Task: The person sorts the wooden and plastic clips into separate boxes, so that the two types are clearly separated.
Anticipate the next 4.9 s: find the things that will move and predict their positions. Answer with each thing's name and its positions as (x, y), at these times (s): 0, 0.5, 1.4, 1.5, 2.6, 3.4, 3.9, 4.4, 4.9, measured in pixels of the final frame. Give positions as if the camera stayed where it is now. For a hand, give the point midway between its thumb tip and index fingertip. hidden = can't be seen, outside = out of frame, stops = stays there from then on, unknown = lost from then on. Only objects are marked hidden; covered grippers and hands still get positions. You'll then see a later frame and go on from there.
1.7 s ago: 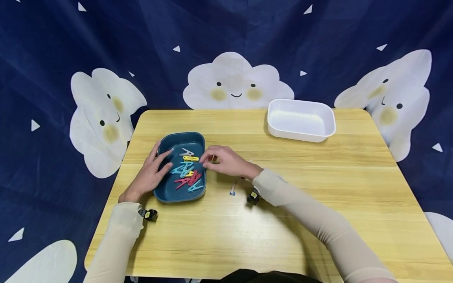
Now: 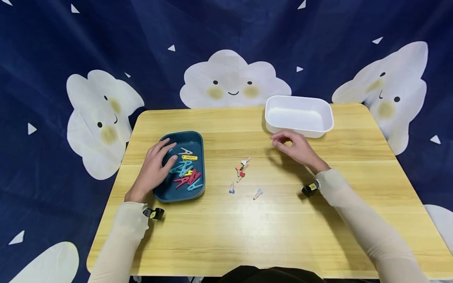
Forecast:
wooden clip with blue decoration: (231, 188) (231, 188) (231, 188) (231, 188) hidden (232, 186) (236, 182) (248, 167) (261, 146)
left hand: (174, 150) (190, 151) (224, 164) (227, 166) (232, 184) (230, 188) (234, 182) (247, 167) (260, 146)
right hand: (272, 141) (295, 129) (319, 117) (320, 116) (324, 120) (320, 125) stops

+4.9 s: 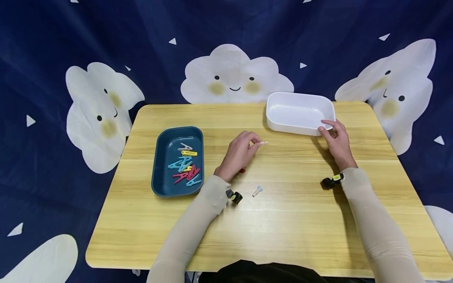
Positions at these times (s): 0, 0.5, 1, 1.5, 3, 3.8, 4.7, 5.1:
wooden clip with blue decoration: (262, 143) (271, 124) (280, 117) (285, 114) hidden hidden hidden hidden
left hand: (261, 144) (269, 125) (278, 117) (283, 113) (281, 120) (270, 147) (263, 182) (259, 189)

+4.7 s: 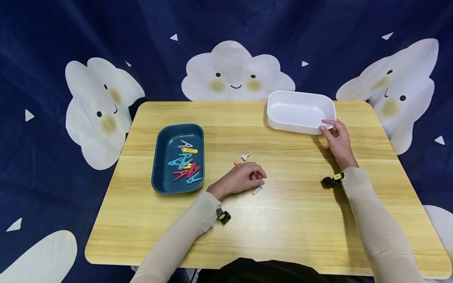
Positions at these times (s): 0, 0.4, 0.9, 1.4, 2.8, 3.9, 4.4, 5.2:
wooden clip with pale blue decoration: (258, 189) (259, 188) (259, 189) (271, 172) (287, 119) (292, 119) hidden hidden
left hand: (264, 181) (260, 188) (260, 190) (272, 173) (287, 119) (292, 117) (289, 115) (277, 126)

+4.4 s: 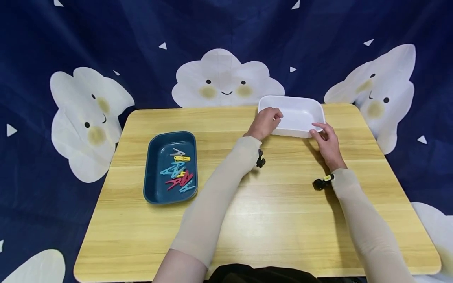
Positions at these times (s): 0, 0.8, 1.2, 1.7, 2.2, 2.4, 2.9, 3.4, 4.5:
wooden clip with red decoration: (237, 178) (237, 178) (237, 178) (237, 178) (237, 178) (238, 178) (238, 179) (241, 179) (265, 148)
left hand: (280, 119) (269, 131) (260, 143) (247, 157) (241, 170) (239, 173) (238, 177) (240, 178) (265, 146)

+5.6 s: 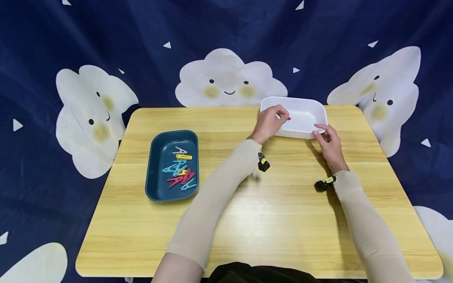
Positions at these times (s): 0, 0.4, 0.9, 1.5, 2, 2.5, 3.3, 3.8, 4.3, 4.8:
left hand: (286, 116) (286, 117) (286, 119) (287, 118) (281, 122) (270, 134) (250, 156) (241, 165) (237, 172) (237, 172)

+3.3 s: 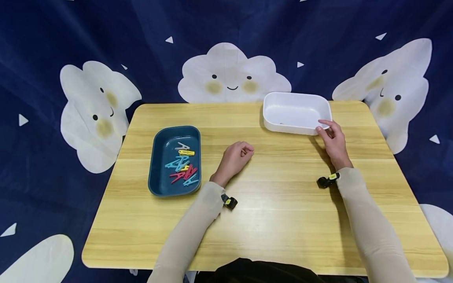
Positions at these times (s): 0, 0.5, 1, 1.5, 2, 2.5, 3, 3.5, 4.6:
wooden clip with orange decoration: hidden hidden (239, 167) (240, 167) (241, 160) (272, 134) (285, 114) (289, 113) (286, 122)
left hand: (253, 152) (244, 161) (239, 168) (239, 168) (243, 158) (271, 134) (284, 114) (287, 112) (281, 111)

